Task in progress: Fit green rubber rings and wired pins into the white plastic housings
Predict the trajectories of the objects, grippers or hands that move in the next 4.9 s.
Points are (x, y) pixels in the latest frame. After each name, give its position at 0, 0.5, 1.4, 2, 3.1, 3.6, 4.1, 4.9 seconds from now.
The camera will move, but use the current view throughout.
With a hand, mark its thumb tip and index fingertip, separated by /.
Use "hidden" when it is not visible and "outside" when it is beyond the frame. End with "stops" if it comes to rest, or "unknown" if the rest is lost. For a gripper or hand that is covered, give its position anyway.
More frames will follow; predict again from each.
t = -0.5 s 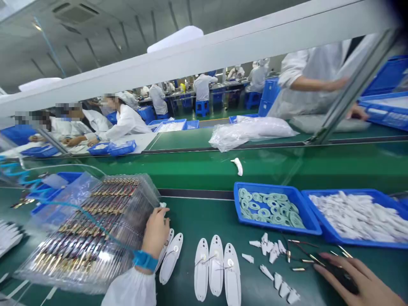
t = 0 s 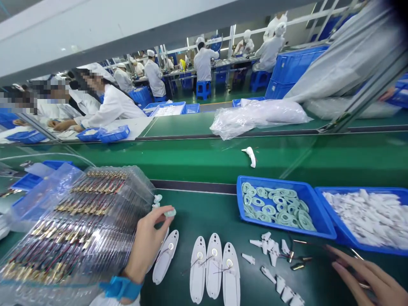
green rubber ring with white tip: (170, 212) (211, 270) (253, 281) (286, 291) (248, 282) (237, 282) (236, 287) (226, 290)
white oval plastic housing: (231, 274) (231, 274) (231, 284) (238, 285) outside outside stops
left hand: (172, 216)/(174, 210) (214, 273)/(217, 260) (232, 284)/(236, 245) (233, 254)/(248, 259) outside/(215, 279) (201, 298)/(208, 271) outside/(208, 274) outside/(213, 285)

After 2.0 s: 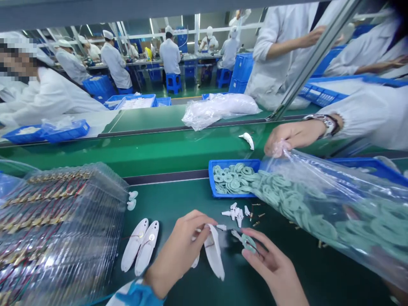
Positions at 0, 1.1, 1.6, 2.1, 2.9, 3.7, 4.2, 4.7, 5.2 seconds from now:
green rubber ring with white tip: (248, 242) (221, 245) (212, 248) (212, 252) (204, 257) (197, 273) (200, 282) (197, 270) (178, 228)
wired brass pin: hidden hidden hidden hidden hidden (180, 271) (182, 281) (183, 270) hidden
white oval plastic housing: (214, 252) (195, 284) (185, 285) (185, 286) (183, 288) (186, 289) (193, 293) (191, 289) (185, 246)
left hand: (208, 226)/(220, 227) (192, 272)/(194, 252) (182, 270)/(188, 247) (188, 276)/(188, 249) (192, 288)/(193, 257) (192, 291)/(189, 266) (199, 301)/(191, 272) (202, 287)/(197, 263) (177, 231)/(176, 222)
right hand: (245, 245)/(242, 233) (225, 238)/(221, 236) (207, 260)/(196, 260) (206, 264)/(198, 270) (200, 266)/(195, 275) (198, 272)/(193, 268) (201, 280)/(197, 290) (200, 269)/(193, 275) (183, 253)/(179, 231)

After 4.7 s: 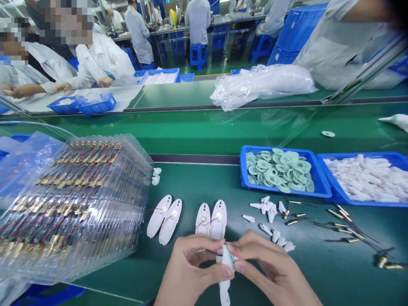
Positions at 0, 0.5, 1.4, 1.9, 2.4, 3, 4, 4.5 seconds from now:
green rubber ring with white tip: (228, 258) (208, 211) (226, 159) hidden hidden hidden hidden hidden
white oval plastic housing: (225, 276) (224, 236) (325, 173) (255, 131) (212, 126) (261, 117) stops
green rubber ring: hidden hidden hidden hidden hidden hidden (216, 185) (206, 190)
small white plastic tip: hidden hidden hidden hidden hidden hidden (221, 174) (215, 186)
left hand: (233, 275)/(228, 250) (211, 215)/(206, 205) (234, 151)/(229, 156) (225, 115)/(226, 124) (211, 116)/(207, 115) (293, 165)/(291, 163) (216, 183)/(213, 172) (208, 192)/(203, 175)
right hand: (233, 258)/(224, 261) (211, 236)/(206, 213) (238, 152)/(224, 176) (313, 131)/(285, 135) unknown

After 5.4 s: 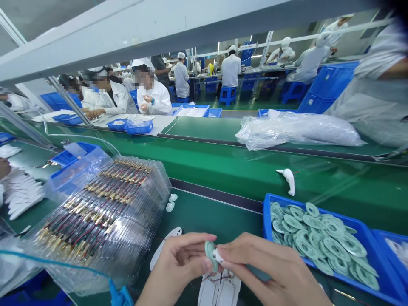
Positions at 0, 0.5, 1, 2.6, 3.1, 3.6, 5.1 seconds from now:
green rubber ring: (211, 256) (214, 255) (210, 265) (287, 210) (282, 210) (258, 198) (267, 202)
small white plastic tip: (219, 256) (225, 257) (221, 268) (299, 219) (294, 228) hidden hidden
left hand: (215, 261)/(218, 240) (221, 267)/(217, 233) (216, 273)/(219, 242) (305, 219)/(287, 210) (303, 217)/(307, 222) (276, 200)/(273, 193) (265, 192)/(268, 188)
right hand: (223, 261)/(217, 268) (227, 264)/(227, 274) (223, 264)/(215, 268) unknown

